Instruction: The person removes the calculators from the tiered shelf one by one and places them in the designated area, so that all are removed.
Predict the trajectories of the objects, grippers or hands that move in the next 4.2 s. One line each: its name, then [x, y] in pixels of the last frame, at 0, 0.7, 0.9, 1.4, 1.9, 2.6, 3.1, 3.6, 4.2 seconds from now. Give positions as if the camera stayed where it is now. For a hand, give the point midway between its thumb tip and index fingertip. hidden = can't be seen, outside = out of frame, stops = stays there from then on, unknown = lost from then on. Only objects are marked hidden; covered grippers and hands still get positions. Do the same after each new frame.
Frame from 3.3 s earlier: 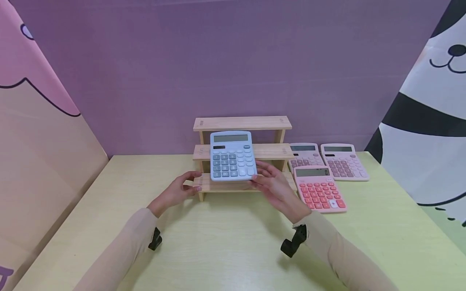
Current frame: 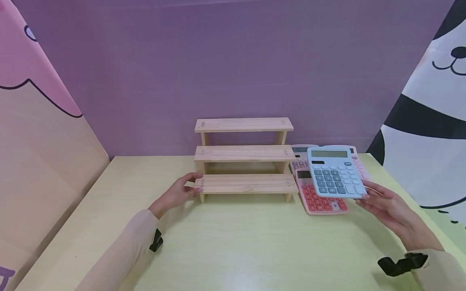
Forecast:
light blue calculator: [335, 171] [355, 179] [358, 181] [367, 188] [369, 191] hidden hidden hidden [366, 191]
right hand: [366, 186] [385, 195] [390, 195] [401, 200] [403, 202] unknown

